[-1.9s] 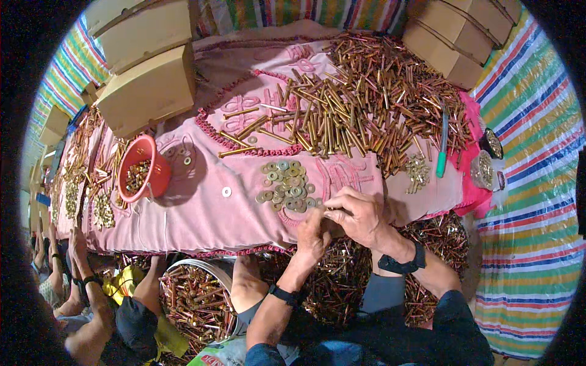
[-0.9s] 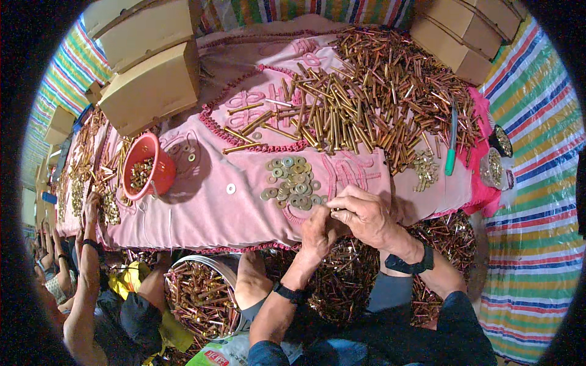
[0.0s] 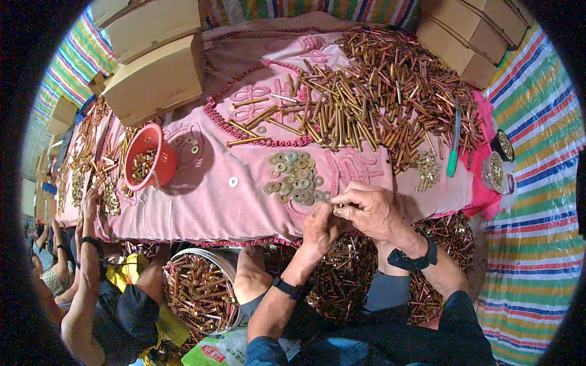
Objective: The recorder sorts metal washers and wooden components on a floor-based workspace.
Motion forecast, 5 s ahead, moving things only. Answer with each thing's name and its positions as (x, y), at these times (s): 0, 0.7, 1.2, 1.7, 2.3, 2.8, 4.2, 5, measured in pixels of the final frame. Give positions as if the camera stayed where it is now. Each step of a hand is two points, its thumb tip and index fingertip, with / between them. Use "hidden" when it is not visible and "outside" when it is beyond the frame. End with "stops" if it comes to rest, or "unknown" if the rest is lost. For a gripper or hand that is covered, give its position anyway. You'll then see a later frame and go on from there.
left hand: (334, 220)/(335, 210) (336, 217)/(335, 209) (336, 218)/(336, 207) (334, 219)/(335, 209) (336, 217)/(334, 207) (237, 184)/(229, 179) (248, 162)/(234, 152) (232, 152)/(219, 157)
right hand: (337, 210)/(337, 201) (334, 219)/(341, 202) (338, 216)/(344, 205) (332, 220)/(345, 210) (338, 217)/(340, 203) (342, 212)/(342, 211) (343, 206)/(343, 204) (282, 144)/(283, 134)

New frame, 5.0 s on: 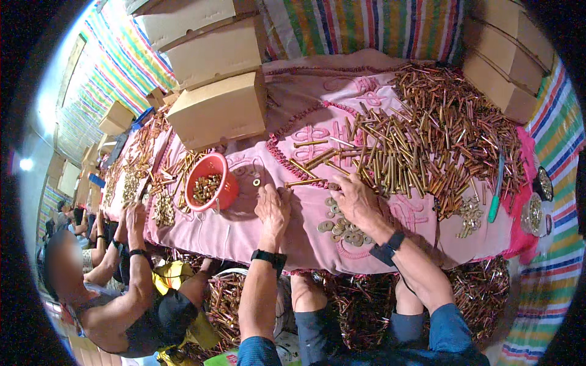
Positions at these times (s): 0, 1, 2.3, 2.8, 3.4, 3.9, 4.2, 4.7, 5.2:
pile of flat metal washers: (344, 224) (344, 224) (344, 224) (332, 211) (355, 217) stops
left hand: (289, 191)/(276, 193) (264, 193)/(258, 192) (293, 215)/(286, 192) (288, 222)/(282, 206) (288, 218)/(279, 202) (292, 216)/(284, 206) (289, 217)/(279, 203) (354, 255)/(352, 229) (444, 257)/(445, 229)
right hand: (336, 189)/(337, 179) (368, 228)/(370, 218) (377, 250)/(386, 226) (321, 226)/(317, 216) (395, 230)/(395, 213) (366, 234)/(366, 208) (410, 219)/(408, 208) (467, 166)/(472, 162) (438, 179)/(440, 181)

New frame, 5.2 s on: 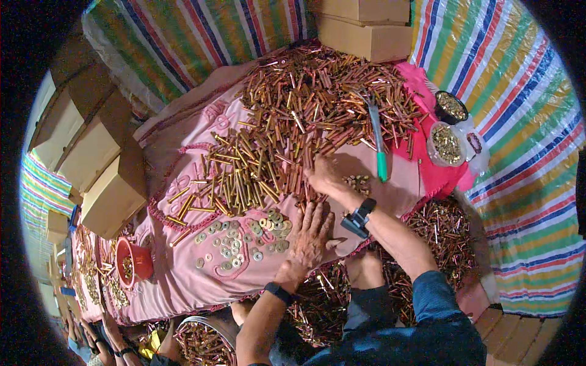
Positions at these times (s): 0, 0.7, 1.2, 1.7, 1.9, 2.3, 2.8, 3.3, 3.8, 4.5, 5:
brass expansion bolt: hidden hidden hidden (275, 187) (283, 224) (267, 256) (268, 253) (275, 254) (271, 254) (268, 253) (265, 256)
flat metal washer: hidden hidden hidden hidden hidden hidden (270, 216) (265, 249) (271, 251) (270, 247) (265, 252)
left hand: (341, 242)/(331, 214) (331, 233)/(315, 207) (316, 232)/(312, 216) (300, 267)/(285, 245) (292, 249)/(272, 235) (274, 260)/(265, 251) (275, 254)/(267, 248) (279, 252)/(274, 249) (281, 254)/(263, 243) (278, 256)/(270, 245) (269, 254)/(269, 250)
right hand: (308, 167)/(313, 166) (330, 196)/(330, 186) (305, 189)/(308, 188) (269, 189)/(283, 189) (285, 228)/(294, 225) (287, 221)/(288, 212) (276, 212)/(278, 213) (262, 246)/(272, 249) (286, 175)/(295, 169) (264, 251)/(267, 243) (300, 245)/(297, 243)

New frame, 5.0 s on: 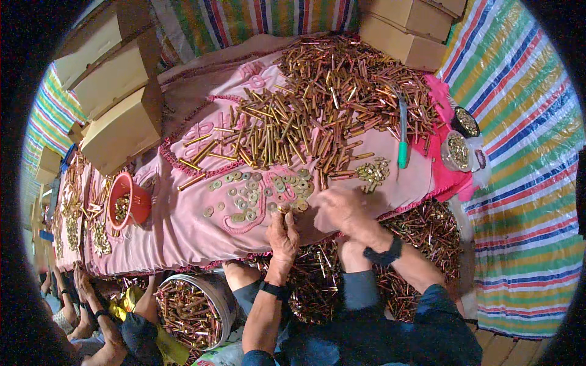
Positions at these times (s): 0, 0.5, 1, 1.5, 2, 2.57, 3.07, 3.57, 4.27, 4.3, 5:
brass expansion bolt: (284, 213) (298, 208) (304, 206) (307, 205) (306, 202) (304, 205) (306, 207) (304, 209) (305, 210) (305, 211) hidden
flat metal washer: (284, 209) (298, 202) (305, 203) hidden hidden hidden hidden hidden hidden hidden hidden
left hand: (289, 211)/(288, 207) (303, 206)/(304, 206) (309, 208)/(308, 206) (311, 212)/(308, 204) (311, 213)/(308, 205) (311, 216)/(307, 207) (314, 216)/(308, 209) (309, 220)/(308, 210) (313, 219)/(311, 212) (313, 219)/(312, 212) (301, 205)/(297, 198)
right hand: (322, 206)/(319, 204) (363, 188)/(364, 182) (329, 195)/(324, 184) (309, 203)/(302, 195) (310, 205)/(307, 198) (307, 205)/(309, 198) (308, 208)/(306, 200) (302, 210)/(308, 202) (303, 216)/(309, 204) (303, 219)/(310, 205) (303, 177)/(319, 182)

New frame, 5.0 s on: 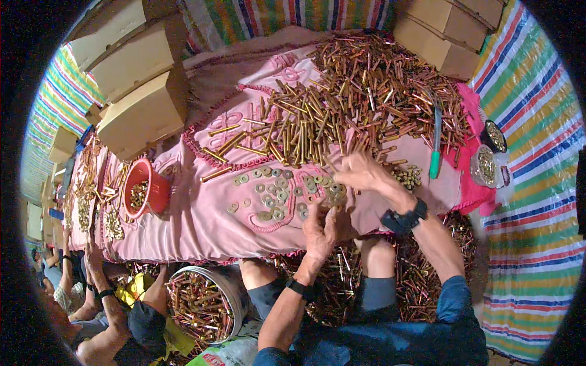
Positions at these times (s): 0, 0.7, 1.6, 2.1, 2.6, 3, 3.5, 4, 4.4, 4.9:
brass expansion bolt: (331, 167) (326, 207) (332, 208) (330, 213) (330, 211) (338, 210) (332, 211) (330, 211) (331, 212) (338, 204)
left hand: (333, 207)/(330, 199) (333, 209)/(328, 203) (337, 215)/(333, 206) (338, 211)/(323, 193) (336, 212)/(327, 196) (343, 217)/(335, 201) (337, 213)/(332, 203) (337, 211)/(328, 199) (335, 216)/(331, 203) (341, 223)/(335, 200)
right hand: (338, 179)/(354, 185) (337, 172)/(344, 171) (353, 188)/(349, 182) (367, 173)/(361, 161) (344, 211)/(346, 206) (344, 204)/(347, 172) (370, 205)/(368, 198) (399, 202)/(398, 196) (371, 199)/(367, 197) (347, 205)/(342, 197)

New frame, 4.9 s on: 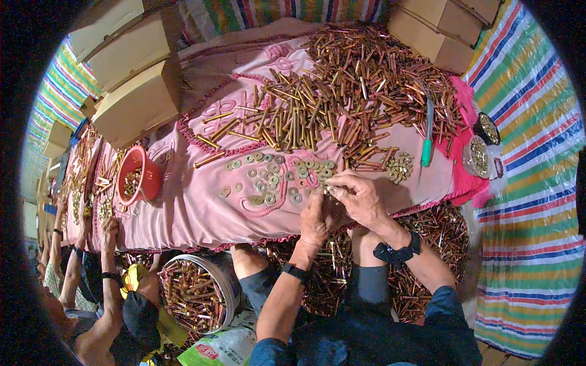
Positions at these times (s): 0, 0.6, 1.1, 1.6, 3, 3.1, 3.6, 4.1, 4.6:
left hand: (329, 209)/(323, 187) (325, 212)/(322, 187) (324, 207)/(323, 190) (327, 211)/(323, 189) (341, 202)/(339, 199) (342, 198)/(339, 195) (319, 205)/(316, 189) (321, 195)/(319, 190) (321, 196)/(318, 191)
right hand: (335, 190)/(329, 182) (333, 194)/(333, 190) (327, 196)/(327, 183) (325, 199)/(331, 188) (315, 147)/(320, 149) (320, 141)/(321, 144) (327, 206)/(332, 208) (332, 169)/(331, 164) (336, 163)/(336, 165)

